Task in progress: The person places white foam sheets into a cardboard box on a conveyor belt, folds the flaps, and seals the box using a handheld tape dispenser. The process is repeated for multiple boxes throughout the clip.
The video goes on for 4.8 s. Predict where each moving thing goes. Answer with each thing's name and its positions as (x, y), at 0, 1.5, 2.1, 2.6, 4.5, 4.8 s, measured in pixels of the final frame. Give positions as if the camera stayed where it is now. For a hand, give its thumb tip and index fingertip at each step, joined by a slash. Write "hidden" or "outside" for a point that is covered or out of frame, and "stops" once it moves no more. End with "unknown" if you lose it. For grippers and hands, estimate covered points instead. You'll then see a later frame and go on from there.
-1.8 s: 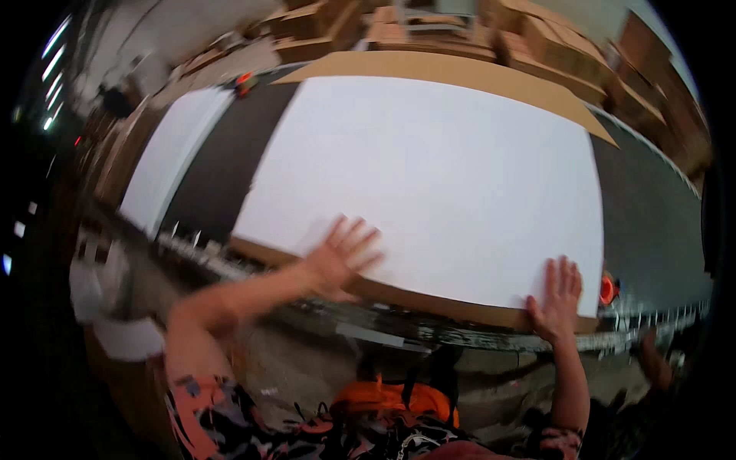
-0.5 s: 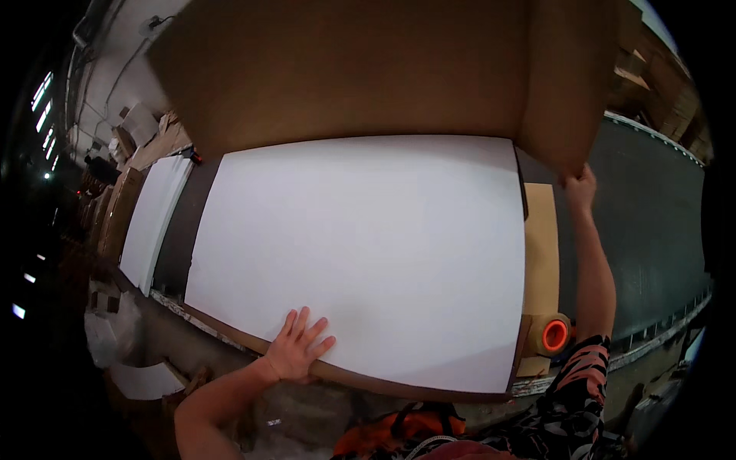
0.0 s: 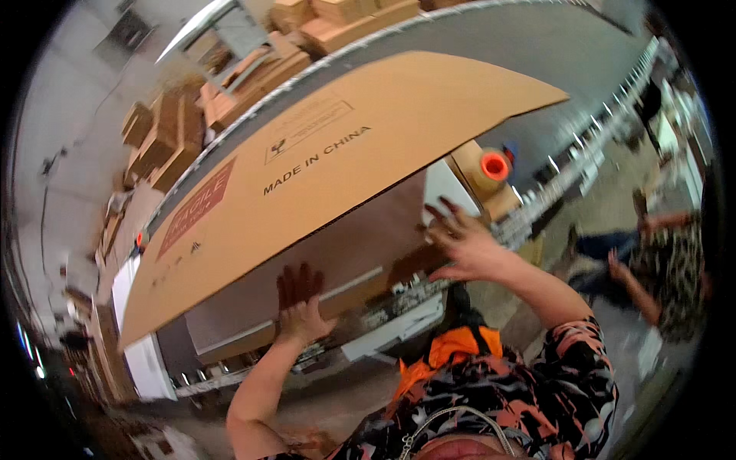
brown cardboard box with FRAGILE label: (316, 178) (316, 215) (303, 205) (337, 207) (279, 205) (279, 205)
blue and orange tape dispenser: (492, 167) hidden hidden hidden (397, 243) (375, 242)
left hand: (336, 315)/(319, 274) (362, 294)/(357, 241) (355, 303)/(346, 256) (285, 107)/(276, 100) (370, 282)/(360, 241) (367, 287)/(357, 247)
right hand: (437, 268)/(431, 221) (409, 270)/(406, 255) (400, 248)/(404, 237) (397, 262)/(400, 250) (394, 245)/(394, 214) (363, 239)/(369, 223)

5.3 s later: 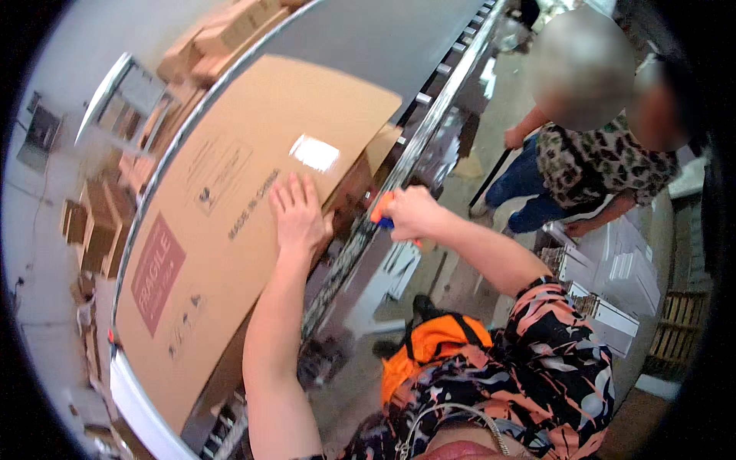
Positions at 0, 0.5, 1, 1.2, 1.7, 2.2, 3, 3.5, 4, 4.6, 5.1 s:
brown cardboard box with FRAGILE label: (228, 213) (228, 213) (228, 213) (228, 213) (228, 213) (228, 213) (228, 239) (226, 255) (220, 276) (218, 292) (196, 311)
blue and orange tape dispenser: (393, 214) (356, 244) (363, 363) (237, 382) (198, 272) (175, 348) stops
left hand: (326, 219)/(301, 181) (323, 223)/(296, 184) (250, 335)/(224, 304) (250, 337)/(226, 310) (250, 336)/(218, 313) (205, 412)/(193, 412) (212, 390)/(196, 386) (211, 408)/(200, 404) (209, 403)/(208, 403) (221, 412)/(221, 412) (194, 429)/(195, 427)
right hand: (396, 226)/(395, 216) (367, 261)/(365, 246) (428, 301)/(424, 258) (300, 328)/(281, 289) (209, 252)/(224, 217) (251, 344)/(246, 319) (237, 376)/(215, 366) (240, 369)/(227, 356) (133, 271)/(134, 253) (140, 301)/(141, 288) (216, 407)/(210, 397)

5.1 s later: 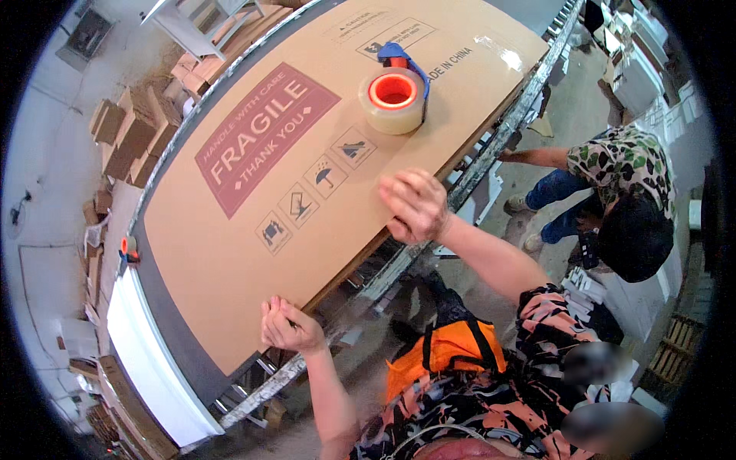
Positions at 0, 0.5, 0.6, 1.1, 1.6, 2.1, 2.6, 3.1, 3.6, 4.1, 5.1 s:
blue and orange tape dispenser: (394, 94) (394, 94) (394, 94) (394, 94) (394, 94) (394, 94) (394, 94) (394, 94) (394, 94) (372, 92) (473, 195)
left hand: (283, 302)/(281, 301) (368, 244)/(353, 178) (363, 252)/(346, 188) (359, 252)/(342, 191) (369, 249)/(349, 195) (366, 246)/(346, 190) (366, 246)/(345, 186) (367, 245)/(345, 188) (368, 248)/(349, 185) (370, 231)/(351, 175) (368, 234)/(351, 178)
right hand: (389, 218)/(385, 198) (391, 202)/(389, 193) (437, 181)/(433, 171) (443, 86)/(447, 78) unknown

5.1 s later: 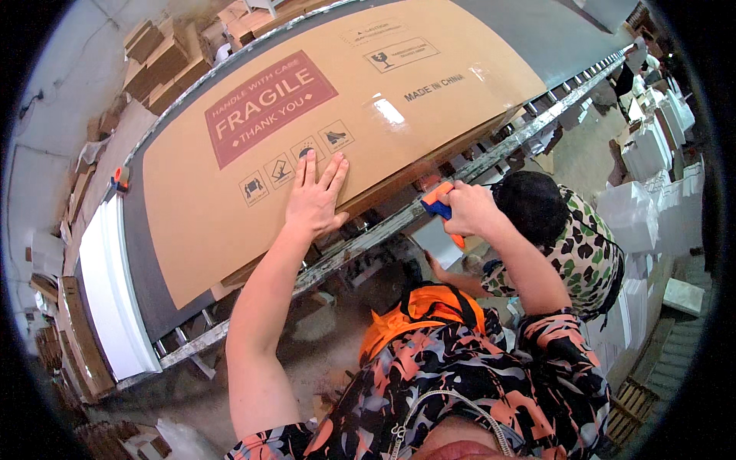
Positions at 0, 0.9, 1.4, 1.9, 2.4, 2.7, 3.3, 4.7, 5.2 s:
blue and orange tape dispenser: (445, 207) (355, 228) (330, 214) (265, 221) (206, 229) (260, 282) (299, 290) (346, 223) (324, 219)
left hand: (345, 214)/(345, 162) (305, 232)/(294, 197) (307, 235)/(301, 207) (272, 257)/(251, 226) (263, 258)/(200, 233) (260, 260)/(207, 231) (269, 254)/(231, 231) (198, 293)/(197, 295) (198, 285)/(192, 291)
right hand: (452, 218)/(447, 201) (358, 215)/(353, 191) (330, 209)/(341, 190) (341, 255)/(346, 245) (208, 224)/(214, 200) (243, 263)/(256, 244) (313, 308)/(308, 290) (390, 213)/(352, 221) (369, 220)/(332, 220)

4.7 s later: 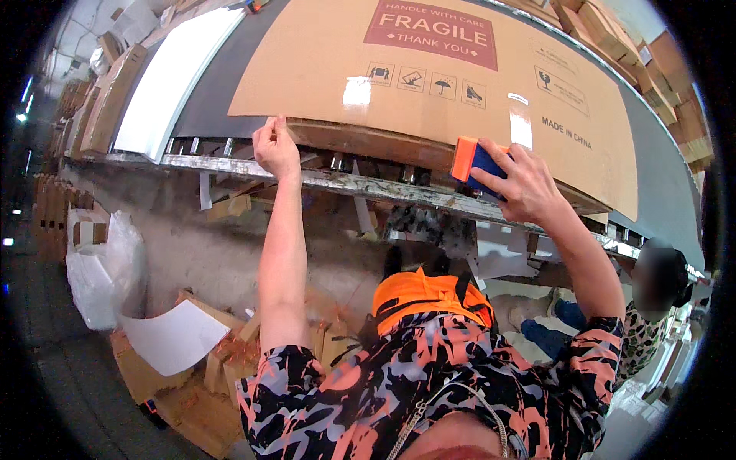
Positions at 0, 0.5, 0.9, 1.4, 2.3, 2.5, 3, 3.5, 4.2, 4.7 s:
brown cardboard box with FRAGILE label: (466, 78) (466, 78) (466, 78) (466, 78) (466, 78) (466, 78) (466, 78) (426, 68) (411, 66) (373, 82)
blue and orange tape dispenser: (481, 167) (464, 159) (460, 166) (453, 166) (586, 220) (593, 224) (572, 159) (258, 174) stops
left hand: (279, 119)/(274, 121) (280, 116)/(269, 117) (257, 120)/(243, 121) (354, 121)/(352, 103) (576, 201)/(589, 175) (577, 204)/(589, 174) (453, 163)/(462, 110) (290, 128)/(247, 96) (275, 104)/(264, 128) (278, 71)/(281, 73)
right hand: (505, 193)/(479, 172) (484, 184)/(459, 158) (473, 187)/(452, 158) (467, 185)/(468, 171) (595, 226)/(596, 214) (599, 234)/(596, 217) (584, 161)/(579, 132) (581, 139)/(604, 146) (574, 152)/(568, 155) (405, 228)/(437, 239)

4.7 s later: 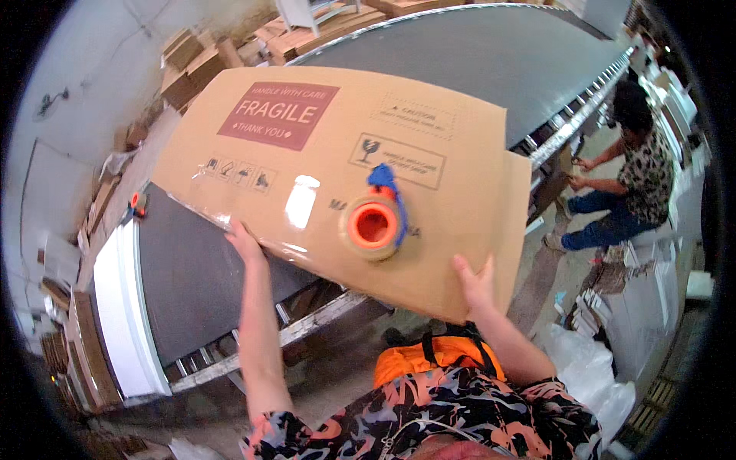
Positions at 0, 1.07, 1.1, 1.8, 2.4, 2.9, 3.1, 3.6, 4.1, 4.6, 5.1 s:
brown cardboard box with FRAGILE label: (328, 167) (315, 171) (319, 171) (310, 185) (289, 206) (277, 229) (273, 226) (272, 227) (265, 219) stops
blue and orange tape dispenser: (374, 219) (374, 219) (374, 219) (374, 219) (374, 219) (374, 219) (374, 219) (374, 219) (374, 219) (227, 322) (380, 296)
left hand: (231, 219)/(232, 222) (378, 303)/(348, 278) (357, 304)/(325, 285) (275, 325)/(254, 316) (392, 357)/(371, 327) (367, 361)/(356, 330) (367, 361)/(355, 331) (425, 317)/(432, 269) (426, 311)/(433, 267) (425, 306)/(427, 280) (392, 327)/(388, 290)
right hand: (454, 260)/(478, 246) (451, 130)/(455, 143) (456, 138)/(460, 150) (477, 238)/(488, 226) (468, 266)/(470, 256) (513, 296)/(487, 302) (506, 290)/(473, 291) (501, 262)/(500, 247) (425, 252)/(418, 211) (235, 299)/(263, 269) (400, 269)/(370, 208)

